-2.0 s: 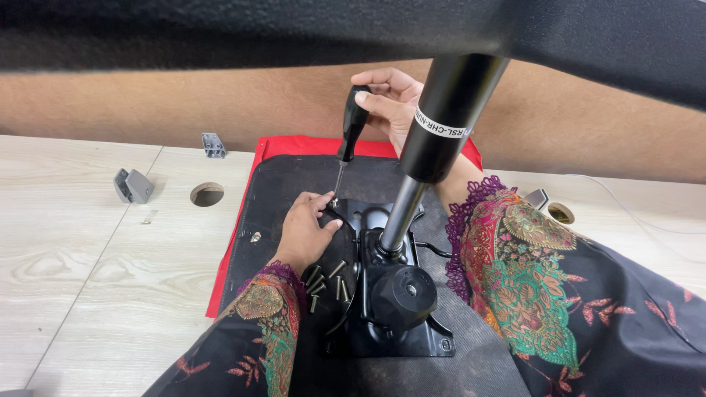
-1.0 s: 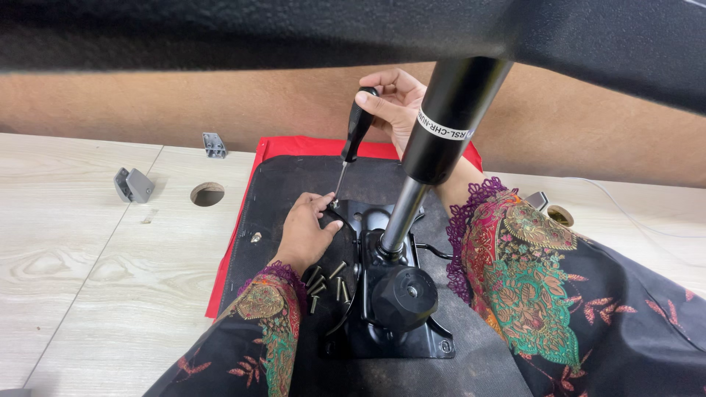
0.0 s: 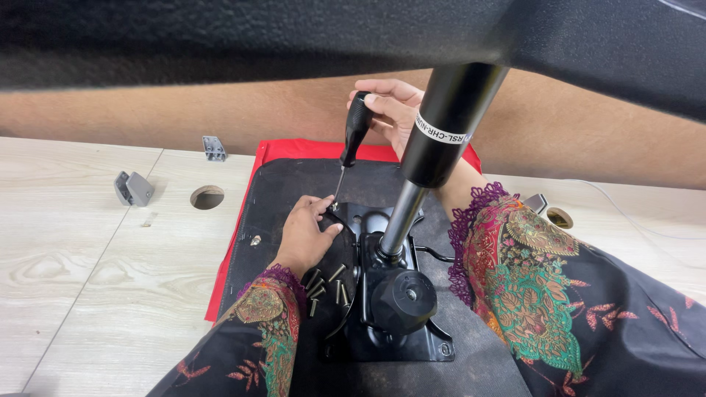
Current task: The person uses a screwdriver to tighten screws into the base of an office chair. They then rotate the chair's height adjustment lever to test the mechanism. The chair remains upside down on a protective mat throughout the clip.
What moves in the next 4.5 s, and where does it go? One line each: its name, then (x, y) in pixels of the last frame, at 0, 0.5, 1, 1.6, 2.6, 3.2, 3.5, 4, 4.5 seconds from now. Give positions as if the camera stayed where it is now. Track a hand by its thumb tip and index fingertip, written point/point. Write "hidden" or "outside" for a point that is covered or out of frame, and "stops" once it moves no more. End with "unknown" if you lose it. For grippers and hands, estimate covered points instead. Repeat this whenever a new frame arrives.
right hand: (372, 99)/(362, 86) (371, 95)/(362, 85) (359, 101)/(361, 87) (357, 102)/(357, 90) (363, 99)/(364, 88) (367, 101)/(357, 90) (357, 104)/(361, 93) (357, 105)/(363, 93) (366, 105)/(370, 94)

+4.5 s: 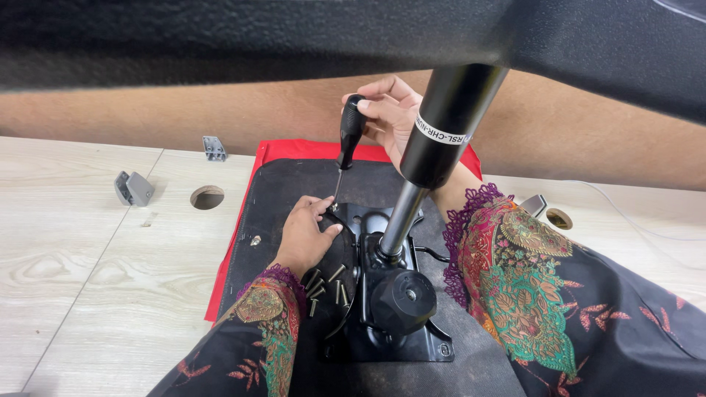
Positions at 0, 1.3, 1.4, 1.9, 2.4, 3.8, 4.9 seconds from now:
right hand: (367, 104)/(370, 94) (361, 97)/(359, 88) (362, 100)/(353, 85) (365, 102)/(353, 94) (355, 106)/(351, 95) (364, 105)/(358, 89) (357, 105)/(360, 96)

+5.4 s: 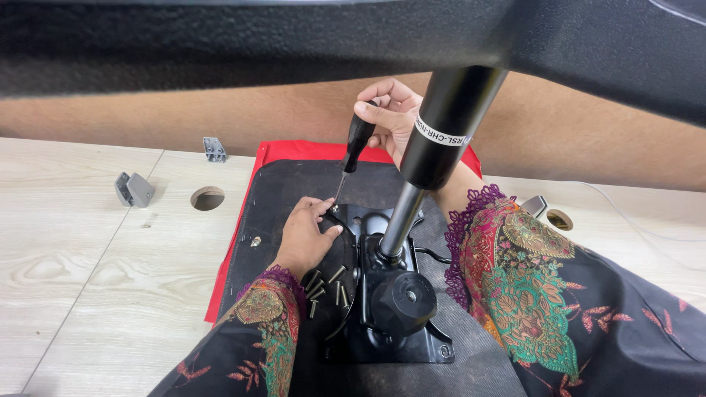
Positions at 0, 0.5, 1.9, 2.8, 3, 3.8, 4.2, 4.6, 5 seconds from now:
right hand: (358, 104)/(364, 96) (363, 100)/(369, 94) (358, 104)/(358, 97) (372, 105)/(357, 92) (358, 108)/(355, 96) (359, 103)/(359, 101) (373, 108)/(369, 100) (368, 103)/(362, 99) (360, 108)/(361, 99)

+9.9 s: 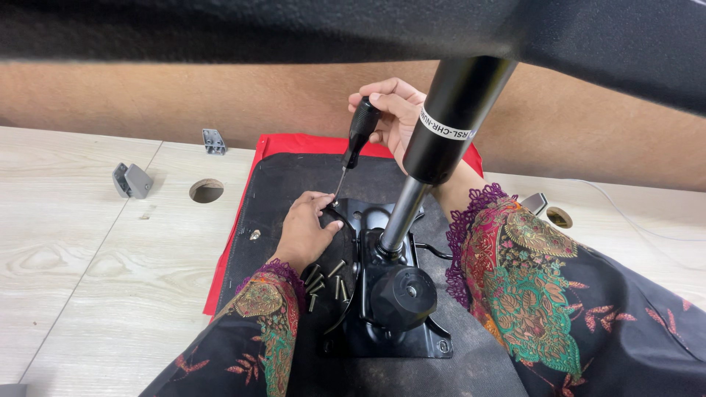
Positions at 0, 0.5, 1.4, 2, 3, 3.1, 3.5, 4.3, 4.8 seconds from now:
right hand: (375, 96)/(369, 93) (365, 95)/(368, 96) (358, 98)/(356, 96) (358, 102)/(357, 93) (370, 103)/(362, 94) (360, 99)/(366, 92) (373, 99)/(360, 93) (359, 107)/(359, 96) (369, 108)/(360, 94)

